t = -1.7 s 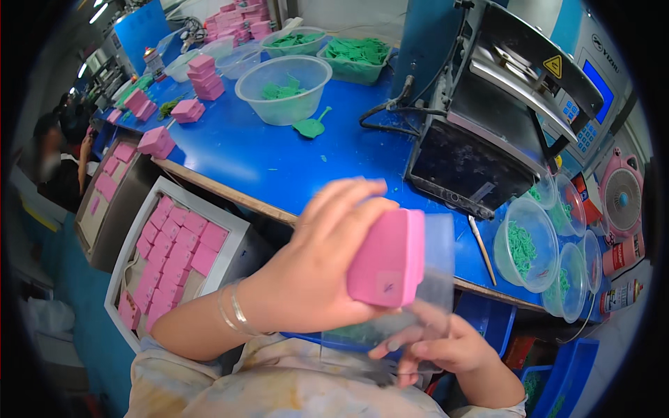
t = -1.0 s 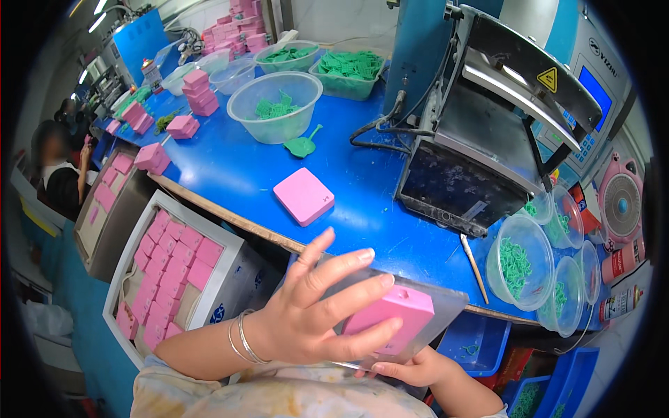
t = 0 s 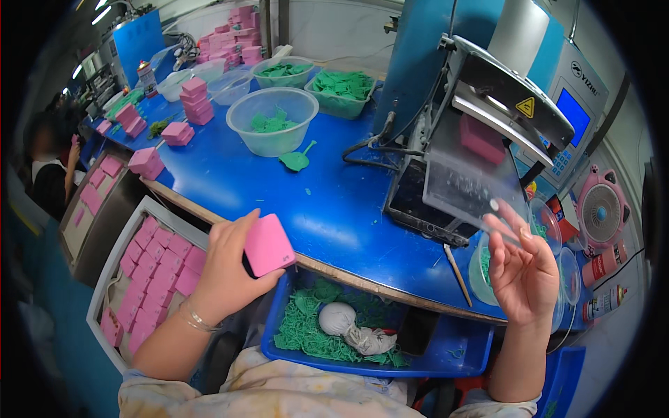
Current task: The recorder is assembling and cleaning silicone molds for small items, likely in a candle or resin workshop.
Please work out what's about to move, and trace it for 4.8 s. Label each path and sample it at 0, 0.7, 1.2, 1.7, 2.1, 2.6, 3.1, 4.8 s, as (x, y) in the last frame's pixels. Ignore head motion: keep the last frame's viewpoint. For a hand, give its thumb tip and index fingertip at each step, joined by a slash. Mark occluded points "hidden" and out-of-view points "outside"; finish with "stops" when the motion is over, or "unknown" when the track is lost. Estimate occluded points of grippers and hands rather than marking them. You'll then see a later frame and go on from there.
pink silicone mold: (269, 245) (172, 306) (178, 302) stops
pink silicone mold: hidden hidden hidden hidden (331, 328) (357, 314) (367, 322) (407, 266)
green wax lattice piece: hidden hidden hidden hidden hidden (378, 316) (364, 316) (348, 326)
left hand: (271, 272)/(254, 211) (179, 316)/(160, 298) (172, 325)/(170, 313) (152, 331)/(149, 314) (325, 347)/(337, 307) (320, 319)/(319, 278) (364, 334)/(351, 324) (344, 342)/(361, 319)
right hand: (527, 229)/(499, 202) (534, 203)/(521, 188) (535, 204)/(521, 190) (494, 251)/(477, 259) (318, 361)/(334, 318) (421, 308)/(360, 307) (403, 316)/(362, 302) (340, 347)/(337, 340)

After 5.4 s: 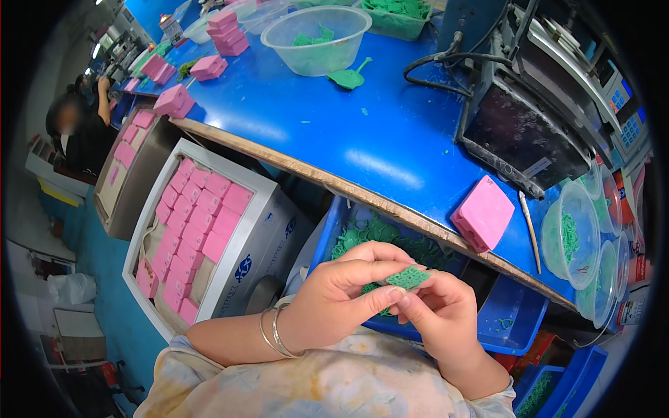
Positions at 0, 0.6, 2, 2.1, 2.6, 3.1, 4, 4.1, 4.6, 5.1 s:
pink silicone mold: (482, 213) (482, 213) (482, 213) (482, 213) (482, 213) (468, 225) (435, 314) (430, 318) (423, 326) (367, 269)
green wax lattice piece: (408, 278) (403, 273) (400, 266) (400, 265) (389, 231) hidden hidden hidden hidden hidden
left hand: (394, 296)/(417, 273) (389, 292)/(408, 275) (385, 290)/(400, 274) (389, 293)/(401, 278) (380, 255)/(389, 246) (315, 46)/(305, 29) (426, 345)/(433, 310) (421, 344)/(426, 311) (409, 346)/(460, 289) (336, 278)/(414, 247)
right hand: (398, 300)/(394, 287) (400, 295)/(403, 282) (402, 295)/(400, 292) (402, 294)/(401, 293) (403, 291)/(415, 277) (448, 259)/(475, 209) (423, 359)/(454, 304) (425, 363)/(446, 310) (448, 246)/(405, 261) (604, 142)/(575, 137)

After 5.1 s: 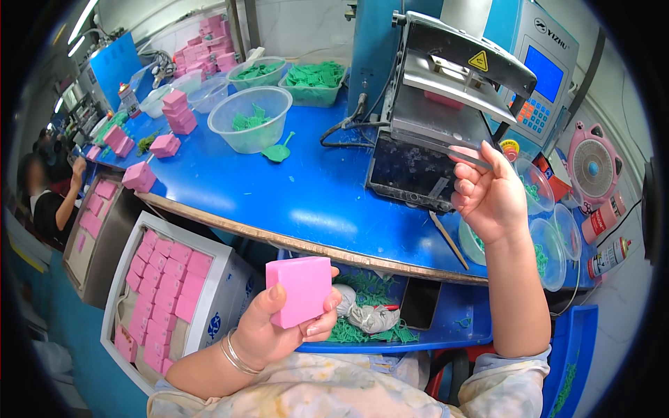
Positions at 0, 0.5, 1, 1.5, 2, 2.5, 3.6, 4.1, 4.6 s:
pink silicone mold: (443, 99) (434, 220) (314, 201) (293, 194) (299, 196) (301, 205) (169, 333) (180, 327) (180, 327)
pink silicone mold: (300, 289) (285, 237) (292, 198) (360, 285) (396, 233) (454, 113) hidden hidden hidden
clear plastic plate: (439, 127) (403, 257) (336, 305) (369, 298) (383, 286) (449, 160) hidden hidden hidden
left hand: (275, 292)/(335, 270) (323, 280)/(256, 178) (305, 222)/(286, 172) (347, 304)/(360, 299) (313, 218)/(283, 180) (307, 229)/(287, 184) (179, 339)/(164, 327) (177, 358)/(179, 353) (162, 360)/(156, 351)
right hand: (491, 143)/(459, 151) (468, 306)/(420, 284) (381, 350)/(347, 320) (368, 346)/(349, 335) (443, 345)/(396, 306) (514, 187)/(475, 162) unknown

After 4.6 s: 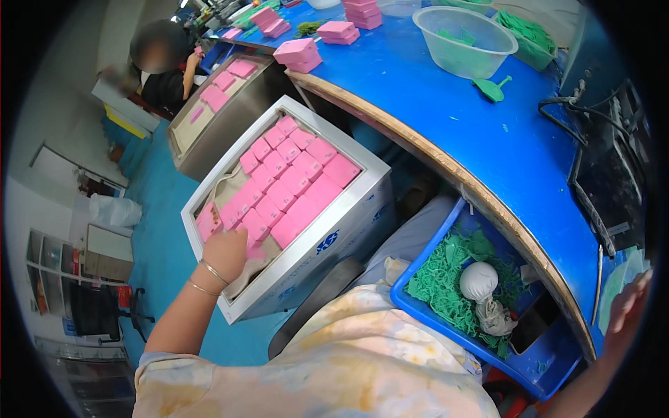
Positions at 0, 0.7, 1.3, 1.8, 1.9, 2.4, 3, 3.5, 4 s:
pink silicone mold: (254, 252) (518, 301) (534, 293) (546, 285) (568, 285) (574, 263) stops
green wax lattice piece: hidden hidden (539, 294) (514, 273) (522, 274) (537, 283) (507, 325) (512, 284) (488, 295)
left hand: (244, 257)/(244, 245) (496, 347)/(549, 282) (511, 318)/(525, 291) (501, 259)/(494, 276) (497, 256)/(498, 288) (506, 289)/(503, 324) (487, 297)/(488, 310) (470, 283)/(489, 269) (491, 320)/(511, 294)

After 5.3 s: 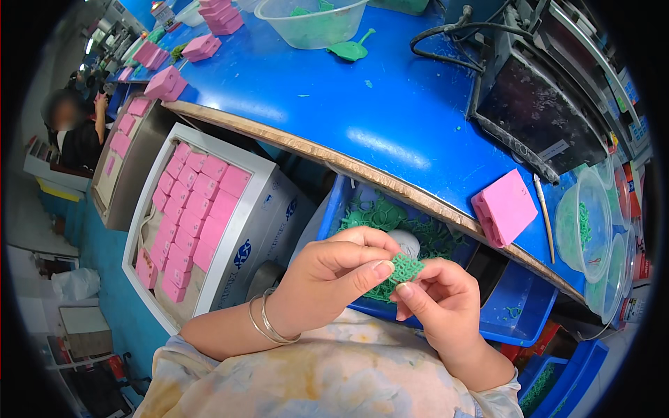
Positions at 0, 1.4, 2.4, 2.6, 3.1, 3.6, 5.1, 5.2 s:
green wax lattice piece: (402, 269) (393, 260) (391, 271) (393, 269) (395, 275) (396, 279) (389, 276) (389, 276)
left hand: (383, 272)/(400, 267) (384, 273)/(393, 264) (388, 284)/(390, 273) (382, 284)/(386, 270) (383, 284)/(397, 270) (378, 283)/(394, 270) (381, 287)/(386, 271) (379, 287)/(386, 271)
right hand: (399, 290)/(401, 279) (398, 287)/(401, 292) (401, 278)/(407, 267) (401, 280)/(406, 270) (406, 281)/(414, 260) (406, 284)/(412, 268) (402, 284)/(404, 269) (402, 285)/(404, 268)

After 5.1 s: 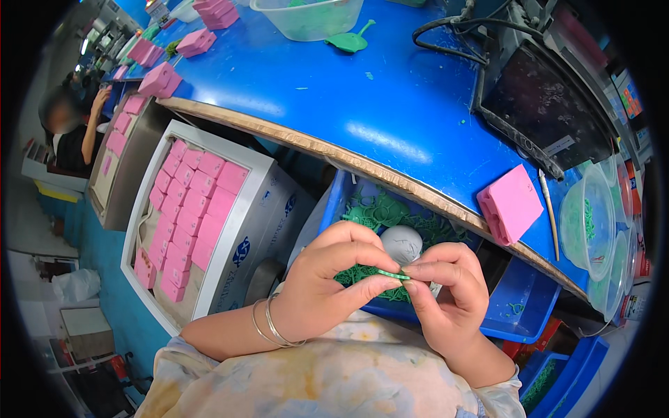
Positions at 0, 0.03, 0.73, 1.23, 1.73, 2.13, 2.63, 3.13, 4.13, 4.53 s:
pink silicone mold: (510, 204) (510, 204) (510, 204) (510, 204) (513, 200) (505, 207) (427, 324) (326, 253) (336, 260) (323, 253)
green wax lattice piece: (393, 275) (393, 275) (400, 264) (395, 271) (338, 122) hidden hidden hidden hidden hidden
white cloth powder pouch: (400, 243) (400, 243) (400, 243) (400, 243) (400, 243) (400, 243) (400, 243) (400, 243) (564, 281) (419, 285)
left hand: (384, 286)/(390, 270) (383, 286)/(389, 270) (381, 266)/(394, 256) (385, 285)/(397, 250) (328, 122)/(319, 99) outside (418, 333)/(478, 255) (270, 187)/(348, 218) (298, 196)/(369, 231) (271, 228)/(348, 213)
right hand: (406, 283)/(409, 268) (406, 283)/(408, 267) (410, 274)/(416, 262) (405, 284)/(409, 268) (480, 245)/(522, 201) (488, 243)/(505, 200) (435, 313)/(483, 229) (361, 317)/(378, 303) (481, 337)/(487, 287) (405, 327)/(435, 293)

